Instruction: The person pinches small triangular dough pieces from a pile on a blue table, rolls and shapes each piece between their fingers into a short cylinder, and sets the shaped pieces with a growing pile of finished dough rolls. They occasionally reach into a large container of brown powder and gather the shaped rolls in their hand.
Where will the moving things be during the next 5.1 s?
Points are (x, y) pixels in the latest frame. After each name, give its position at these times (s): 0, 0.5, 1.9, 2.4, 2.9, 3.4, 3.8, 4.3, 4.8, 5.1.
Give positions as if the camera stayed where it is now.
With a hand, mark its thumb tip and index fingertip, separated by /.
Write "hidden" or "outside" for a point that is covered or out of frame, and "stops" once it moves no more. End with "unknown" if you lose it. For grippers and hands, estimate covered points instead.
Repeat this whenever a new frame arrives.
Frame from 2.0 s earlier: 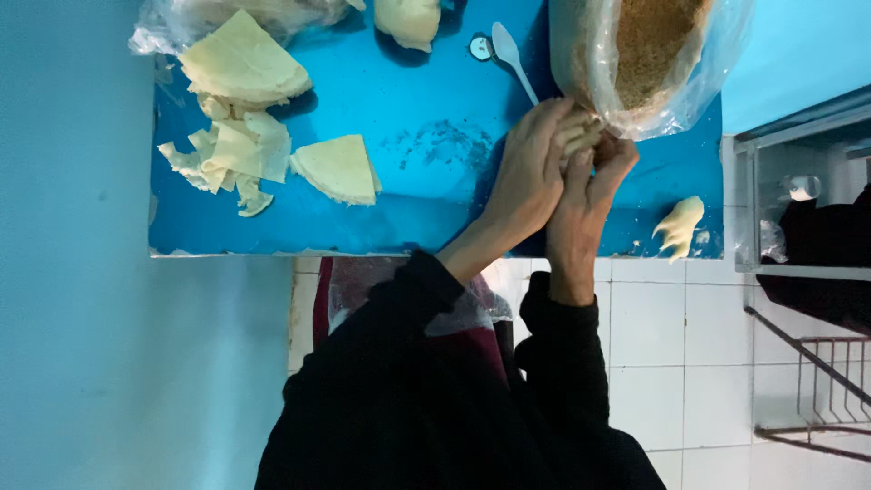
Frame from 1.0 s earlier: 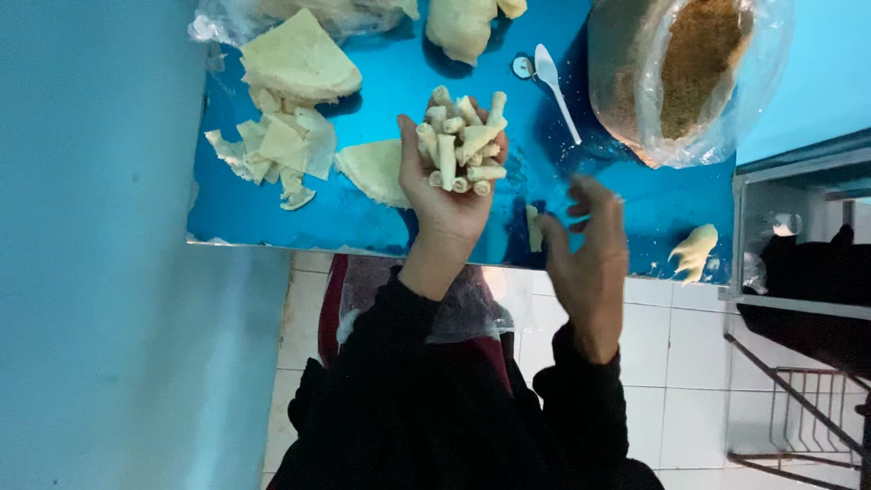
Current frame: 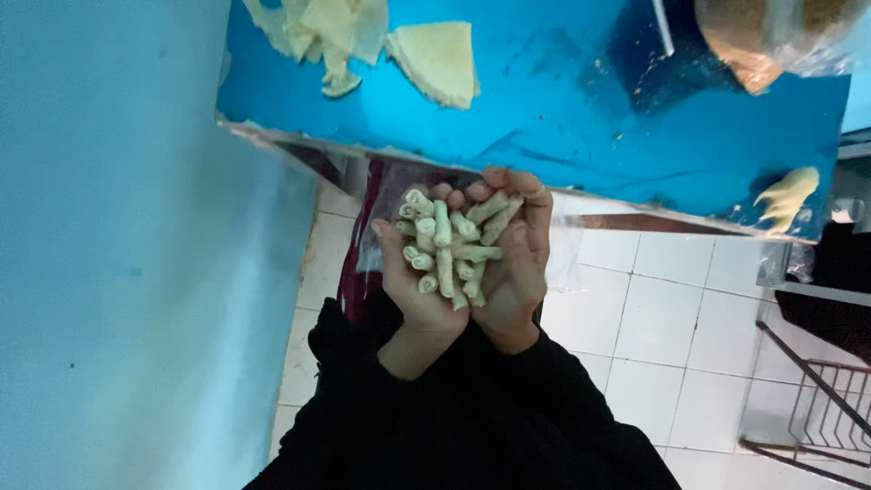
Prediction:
bunch of small dough rolls: (450, 245) (423, 254) (465, 251) (473, 252) (481, 257) (473, 246) (441, 255) (473, 242) (562, 265) hidden
single small dough roll: (502, 219) (489, 251) hidden hidden hidden hidden hidden hidden hidden hidden
clear plastic sheet: (456, 191) (456, 191) (456, 191) (456, 191) (447, 230) (433, 225) (448, 218) (468, 217) (487, 244) (473, 270)
left hand: (371, 226)/(429, 191) (361, 231)/(409, 204) (448, 236)/(444, 207) (430, 259)/(449, 205) (412, 287)/(419, 281) (427, 298)/(435, 288) (445, 276)/(454, 260) (459, 258)/(459, 242) (459, 273)/(477, 235) (428, 271)/(445, 264)
right hand: (524, 221)/(513, 182) (484, 257)/(504, 211) (497, 222)/(471, 195) (495, 216)/(470, 211) (500, 229)/(474, 222) (493, 210)/(464, 209) (453, 212)/(422, 220) (487, 206)/(452, 208) (574, 233)/(544, 229) (632, 183)/(604, 172)

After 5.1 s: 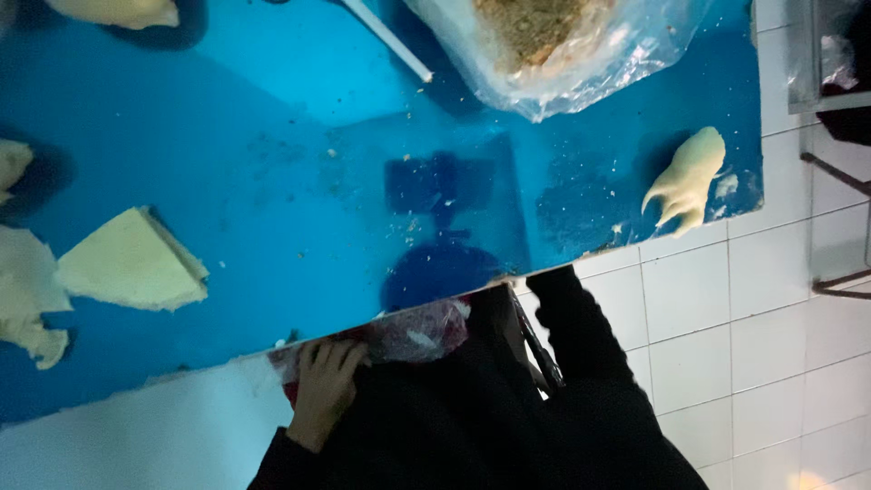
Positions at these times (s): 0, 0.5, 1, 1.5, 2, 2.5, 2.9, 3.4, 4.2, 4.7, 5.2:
clear plastic sheet: (395, 338) (405, 341) (385, 328) (359, 335) (346, 345) (341, 329) (382, 326) stops
triangular dough wrapper: hidden hidden hidden hidden hidden hidden (106, 283) (126, 227) (222, 313) (233, 322) (253, 316)
left hand: (351, 357)/(364, 343) (353, 362)/(364, 347) (379, 375)/(395, 354) (369, 373)/(377, 341) (356, 371)/(361, 338) (386, 383)/(389, 344) (145, 443)/(127, 425) (102, 370)/(65, 352) (196, 366)/(216, 341) (205, 365)/(214, 351) (210, 366)/(198, 349)
right hand: (533, 160)/(497, 159) (544, 157)/(518, 156) (591, 357)/(561, 354) (399, 388)/(356, 389) (432, 343)/(423, 332) (132, 363)/(69, 357) (111, 313)/(104, 309) (111, 239)/(119, 236) (228, 361)/(196, 367) (256, 353)/(233, 353) (278, 320)/(280, 301)

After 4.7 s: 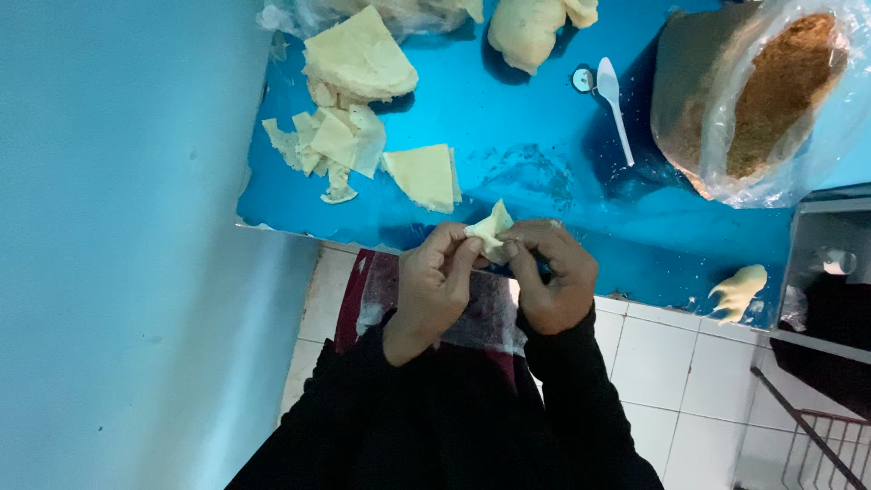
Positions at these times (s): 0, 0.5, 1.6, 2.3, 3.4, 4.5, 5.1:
triangular dough wrapper: (491, 229) (487, 235) (519, 219) (525, 227) (553, 220) (501, 209) (512, 208)
left hand: (479, 240)/(481, 237) (482, 243)/(476, 231) (509, 242)/(511, 234) (491, 233)/(489, 231) (518, 242)/(526, 224) (495, 258)/(493, 227) (492, 256)/(497, 229)
right hand: (515, 247)/(511, 239) (512, 241)/(511, 233) (532, 237)/(530, 229) (553, 229)/(539, 216) (681, 285)/(683, 255) (536, 200)/(498, 177) (737, 202)/(726, 180)

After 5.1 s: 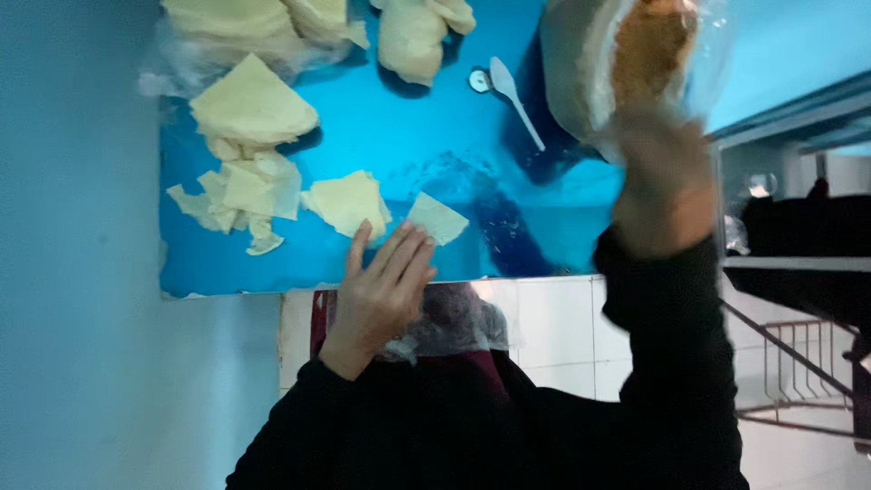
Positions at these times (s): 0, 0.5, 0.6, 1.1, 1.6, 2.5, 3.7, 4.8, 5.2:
triangular dough wrapper: (435, 219) (439, 223) (439, 225) (425, 235) (426, 240) (426, 240) (435, 243) (424, 247) (428, 250)
left hand: (430, 268)/(428, 242) (430, 269)/(429, 245) (431, 268)/(427, 244) (426, 274)/(427, 250) (416, 277)/(405, 257) (410, 231)/(406, 209) (411, 283)/(420, 264) (422, 285)/(417, 275) (405, 265)/(395, 271)
right hand: (629, 169)/(613, 153) (605, 82)/(631, 22) (595, 74)/(621, 12) (654, 71)/(691, 20) (443, 232)/(444, 177) (457, 232)/(463, 189) (454, 236)/(463, 194) (460, 255)/(423, 235) (470, 238)/(471, 188)

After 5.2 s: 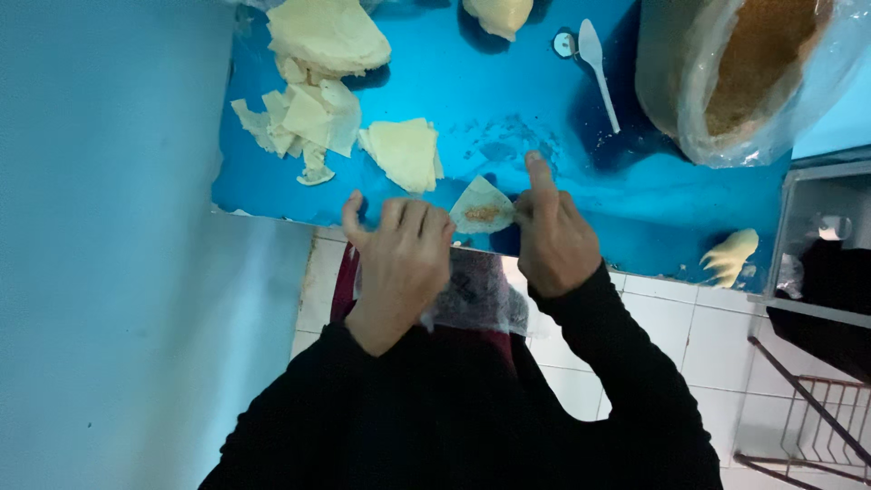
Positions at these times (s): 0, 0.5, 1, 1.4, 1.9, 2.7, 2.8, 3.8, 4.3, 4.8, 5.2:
triangular dough wrapper: (482, 208) (481, 203) (480, 194) (477, 191) (480, 188) (468, 158) (467, 168) (592, 135) stops
triangular dough wrapper: hidden hidden hidden hidden hidden hidden hidden (460, 166) (514, 172) (520, 166) (523, 177)
thin translucent dough wrapper: hidden hidden hidden hidden hidden hidden hidden hidden (435, 159) (382, 121) (382, 121)
left hand: (452, 222)/(440, 225) (452, 244)/(470, 217) (459, 216)/(466, 206) (466, 218)/(470, 206) (460, 197)/(465, 181) (431, 168)/(408, 119) (405, 150)/(394, 121) (457, 174)/(451, 147) (405, 142)/(412, 130) (503, 206)/(487, 185) (491, 199)/(485, 192)
right hand: (523, 209)/(539, 153) (514, 218)/(520, 164) (490, 227)/(493, 153) (498, 208)/(490, 162) (495, 202)/(489, 127) (488, 186)/(488, 130) (485, 176)/(490, 125) (472, 175)/(509, 117) (529, 181)/(539, 133) (525, 180)/(542, 135) (530, 181)/(542, 143)

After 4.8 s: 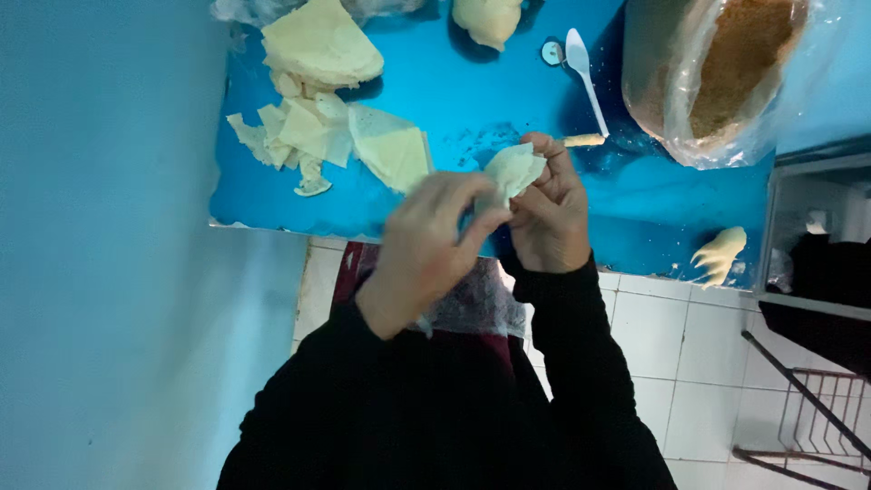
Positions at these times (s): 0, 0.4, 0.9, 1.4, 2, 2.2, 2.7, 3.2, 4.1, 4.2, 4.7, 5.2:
triangular dough wrapper: (513, 173) (516, 183) (494, 182) (507, 183) (506, 181) (502, 182) (515, 184) (515, 184) (502, 185) (502, 185) (513, 183) (504, 173)
curled thin dough wrapper: hidden (482, 179) (393, 150) stops
left hand: (498, 212)/(482, 193) (485, 205)/(480, 199) (447, 198)/(459, 176) (481, 225)/(486, 204) (480, 225)/(485, 202) (482, 230)/(486, 205) (487, 227)/(493, 204) (484, 230)/(493, 205) (465, 189)/(460, 197) (468, 188)/(462, 198) (489, 212)/(498, 193) (485, 198)/(493, 188)
right hand: (518, 186)/(533, 142) (523, 186)/(533, 149) (524, 189)/(515, 154) (561, 201)/(523, 152) (544, 159)/(522, 136) (537, 189)/(526, 158) (769, 99)/(767, 76) (690, 76)/(751, 10) (535, 196)/(521, 149) (540, 197)/(523, 147) (551, 190)/(563, 126) (521, 221)/(524, 151)

